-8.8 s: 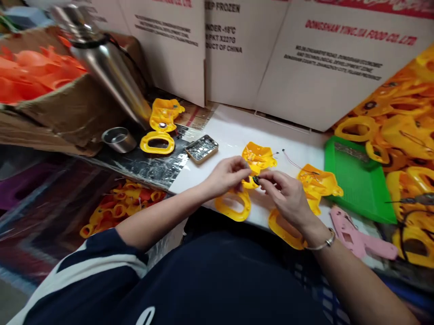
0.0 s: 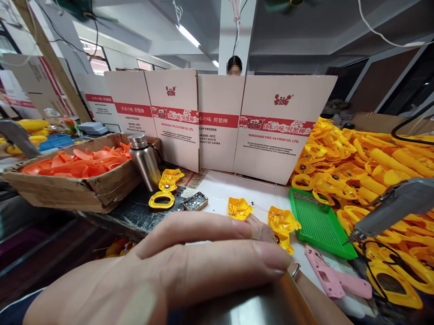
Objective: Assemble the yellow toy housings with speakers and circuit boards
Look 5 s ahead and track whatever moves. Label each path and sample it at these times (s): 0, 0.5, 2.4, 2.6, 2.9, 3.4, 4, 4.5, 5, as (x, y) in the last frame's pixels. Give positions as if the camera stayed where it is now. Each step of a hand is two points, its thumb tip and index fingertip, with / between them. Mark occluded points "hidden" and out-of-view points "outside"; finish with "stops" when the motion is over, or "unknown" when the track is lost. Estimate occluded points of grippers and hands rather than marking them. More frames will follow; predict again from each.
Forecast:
small steel cup: (261, 305) (260, 309) hidden (186, 259) (126, 189) (125, 195) (124, 201) stops
yellow toy housing with loop handle: (239, 210) (239, 210) (239, 210) (239, 210) (239, 210) (239, 210) (230, 217) (230, 221) (231, 224)
small round black speaker: hidden hidden hidden hidden (236, 220) (234, 225) (232, 229) (228, 231) (229, 233)

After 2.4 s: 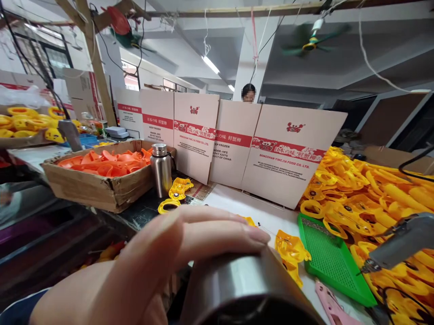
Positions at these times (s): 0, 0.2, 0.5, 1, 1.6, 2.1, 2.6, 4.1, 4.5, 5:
small steel cup: (244, 293) (216, 271) (140, 194) (135, 200) (131, 205) stops
yellow toy housing with loop handle: hidden hidden hidden hidden (240, 235) (240, 236) (240, 236) (242, 240) (245, 247) (244, 256)
small round black speaker: hidden hidden (240, 241) (238, 246) (235, 250) (231, 252) (232, 254) (234, 257) stops

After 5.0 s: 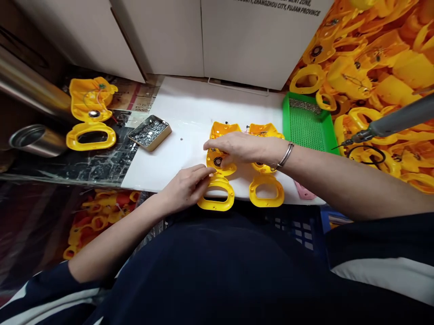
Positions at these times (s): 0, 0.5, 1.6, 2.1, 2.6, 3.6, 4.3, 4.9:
gray electric screwdriver: (397, 121) (397, 121) (397, 121) (397, 121) (403, 122) (417, 125) outside outside
left hand: (208, 179)/(218, 173) (209, 178)/(218, 172) (250, 172)/(251, 168) (250, 176)/(242, 178) (239, 157)/(243, 153) (216, 134)/(221, 132) (260, 136)/(257, 140) (260, 137)/(258, 141)
right hand: (221, 162)/(207, 152) (222, 152)/(210, 154) (260, 167)/(257, 165) (407, 155)/outside unknown

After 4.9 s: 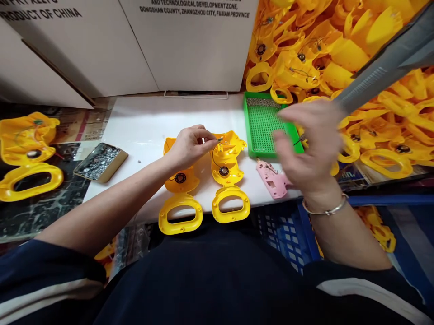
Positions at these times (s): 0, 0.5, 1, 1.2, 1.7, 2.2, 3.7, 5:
gray electric screwdriver: (383, 70) (383, 70) (383, 70) (383, 70) (407, 57) (359, 69) (326, 85) (293, 81)
small green circuit board with wires: (219, 141) (221, 140) (226, 146) (228, 148) (231, 152) (236, 156) (232, 157) (232, 157)
left hand: (216, 141)/(216, 145) (216, 141)/(217, 144) (221, 143)/(222, 146) (224, 145)/(224, 149) (230, 151)/(227, 155) (234, 152)/(229, 159) (228, 155)/(226, 159) (227, 153)/(228, 158)
right hand: (270, 134)/(273, 115) (229, 141)/(229, 145) (209, 177)/(216, 177) (217, 179)/(210, 174) (360, 100)/(343, 92) (302, 105)/(302, 99) (307, 90)/(304, 101) (232, 119)/(235, 118)

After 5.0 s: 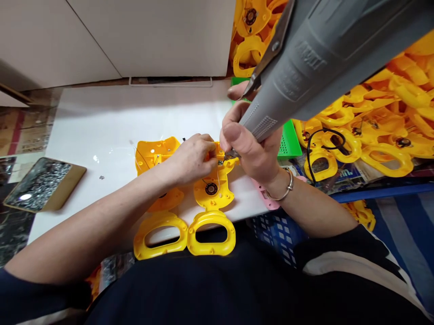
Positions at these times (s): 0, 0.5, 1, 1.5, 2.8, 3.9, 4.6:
gray electric screwdriver: (305, 63) (299, 62) (398, 39) (371, 59) (316, 60) (347, 72) (355, 75)
left hand: (213, 158)/(216, 163) (215, 158)/(218, 160) (219, 159)/(214, 162) (218, 159)/(214, 163) (160, 165)/(163, 163) (129, 160)/(153, 164) (149, 159)/(140, 161)
right hand: (210, 124)/(217, 121) (202, 148)/(219, 135) (295, 80)/(289, 60) (287, 109)/(287, 94) unknown

